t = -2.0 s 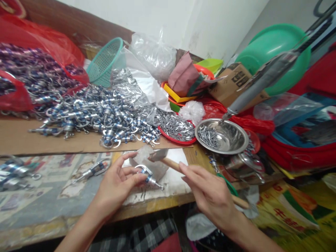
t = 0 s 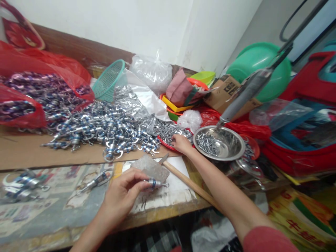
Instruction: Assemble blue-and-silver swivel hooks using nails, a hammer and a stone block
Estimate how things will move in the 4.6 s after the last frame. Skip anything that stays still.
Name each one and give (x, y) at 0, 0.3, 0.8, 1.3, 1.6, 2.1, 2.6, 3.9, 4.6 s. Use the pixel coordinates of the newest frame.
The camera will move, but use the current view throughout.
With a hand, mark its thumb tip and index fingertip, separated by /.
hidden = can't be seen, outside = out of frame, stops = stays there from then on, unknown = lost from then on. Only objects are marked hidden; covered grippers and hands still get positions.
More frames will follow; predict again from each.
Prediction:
blue-and-silver swivel hook: (154, 184) (153, 183) (154, 183) (156, 183) (154, 185) (151, 184) (152, 188) (144, 195) (148, 184)
left hand: (149, 179)/(152, 183) (148, 181)/(151, 184) (148, 182)/(151, 185) (151, 183)/(151, 172) (150, 185)/(150, 172) (150, 187)/(154, 173) (148, 187)/(150, 187) (149, 204)/(143, 176) (150, 185)/(141, 163)
right hand: (171, 143)/(172, 139) (174, 143)/(175, 140) (173, 142)/(174, 140) (162, 164)/(162, 166) (160, 168)/(162, 168) (158, 183)/(159, 189) (164, 195)/(155, 195) (151, 198)/(147, 198) (159, 170)/(152, 172)

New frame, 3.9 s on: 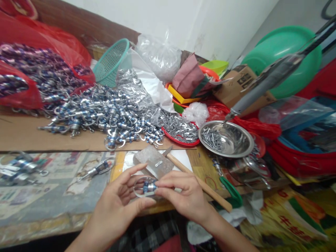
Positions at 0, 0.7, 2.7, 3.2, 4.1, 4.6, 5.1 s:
wooden-handled hammer: (195, 178) hidden (200, 175) (193, 168) (206, 180) stops
blue-and-silver swivel hook: (149, 187) (152, 176) hidden hidden hidden hidden hidden
blue-and-silver swivel hook: (98, 169) (98, 169) (98, 169) (102, 163) (136, 155) (147, 167) (153, 172)
left hand: (154, 197)/(147, 168) (155, 177)/(144, 153) unknown
right hand: (156, 191)/(151, 190) (164, 162)/(157, 164) (196, 175)/(193, 164) (190, 167)/(187, 161) (179, 130)/(176, 131) (154, 167)/(145, 166) (155, 178)/(156, 160)

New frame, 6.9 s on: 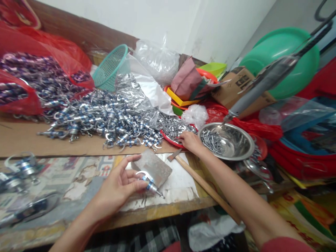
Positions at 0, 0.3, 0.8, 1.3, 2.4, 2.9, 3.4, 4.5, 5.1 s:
wooden-handled hammer: (200, 181) (200, 181) (200, 181) (200, 181) (192, 183) (194, 182) (182, 168) (185, 172) (185, 172)
blue-and-silver swivel hook: (149, 184) (150, 183) (150, 184) (149, 184) (149, 184) (150, 185) (151, 185) (155, 179) (153, 182)
left hand: (151, 180)/(141, 158) (151, 181)/(142, 158) (151, 182)/(143, 158) (151, 181)/(143, 157) (151, 182)/(142, 158) (151, 181)/(142, 158) (149, 181)/(150, 182) (149, 179)/(154, 177) (150, 183)/(155, 183)
right hand: (180, 140)/(178, 141) (177, 137)/(173, 136) (153, 174)/(151, 178) (161, 164)/(157, 162) (188, 188)/(182, 170) (193, 194)/(179, 176) (175, 150)/(171, 149) (171, 143)/(167, 143) (160, 187)/(152, 182)

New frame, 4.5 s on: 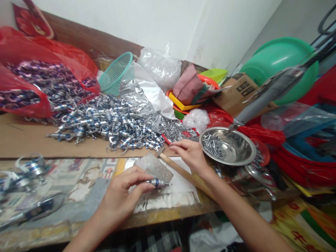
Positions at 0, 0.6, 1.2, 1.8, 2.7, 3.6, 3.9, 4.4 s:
wooden-handled hammer: (185, 174) (185, 174) (185, 174) (185, 174) (185, 174) (189, 171) (191, 199) (200, 199)
blue-and-silver swivel hook: (156, 183) (155, 186) (155, 187) (154, 186) (152, 188) stops
left hand: (151, 183)/(155, 180) (151, 187)/(157, 186) (152, 188)/(155, 193) (154, 184)/(147, 162) (152, 184)/(143, 161) (152, 185)/(143, 161) (152, 185)/(141, 160) (153, 185)/(141, 160)
right hand: (173, 147)/(169, 147) (161, 191)/(154, 185) (165, 201)/(156, 198) (173, 156)/(168, 155) (163, 170)/(161, 175) (190, 179)/(187, 169) (205, 207)/(191, 190) (214, 216)/(202, 200)

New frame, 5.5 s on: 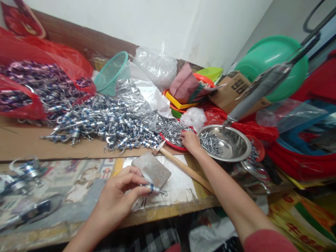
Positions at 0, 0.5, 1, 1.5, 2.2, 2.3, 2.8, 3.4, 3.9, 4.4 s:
blue-and-silver swivel hook: (152, 188) (153, 183) (155, 185) (154, 186) (149, 184) (150, 188) (148, 185) (148, 186) (144, 183) (148, 185)
left hand: (148, 186)/(150, 187) (152, 185)/(151, 170) (151, 186)/(155, 186) (150, 187)/(152, 194) (152, 186)/(144, 162) (152, 187)/(144, 162) (150, 184)/(139, 159) stops
right hand: (181, 137)/(178, 137) (166, 157)/(162, 154) (157, 194)/(154, 182) (166, 198)/(154, 196) (176, 146)/(171, 144) (180, 142)/(175, 140) (181, 137)/(178, 138) (154, 173)/(146, 178) (151, 195)/(146, 194) (183, 168)/(180, 160)

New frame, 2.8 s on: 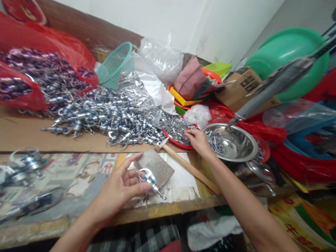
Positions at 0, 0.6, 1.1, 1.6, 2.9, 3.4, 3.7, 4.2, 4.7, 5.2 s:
wooden-handled hammer: (187, 166) (187, 166) (187, 166) (190, 165) (200, 183) stops
blue-and-silver swivel hook: hidden hidden hidden hidden (65, 129) (122, 145) (149, 173) (144, 175) (150, 175) (146, 180)
left hand: (153, 182)/(142, 155) (152, 182)/(143, 155) (152, 183)/(143, 157) (153, 184)/(143, 156) (71, 132)/(72, 133) (124, 140)/(123, 127) (147, 172)/(140, 155) (143, 179)/(146, 169) (143, 177)/(144, 176) (143, 176)/(146, 181)
right hand: (185, 135)/(181, 135) (158, 171)/(150, 176) (155, 194)/(149, 192) (186, 166)/(184, 158) (181, 139)/(179, 134) (185, 133)/(183, 131) (167, 147)/(168, 137) (154, 174)/(152, 161) (149, 190)/(151, 174) (160, 194)/(146, 190)

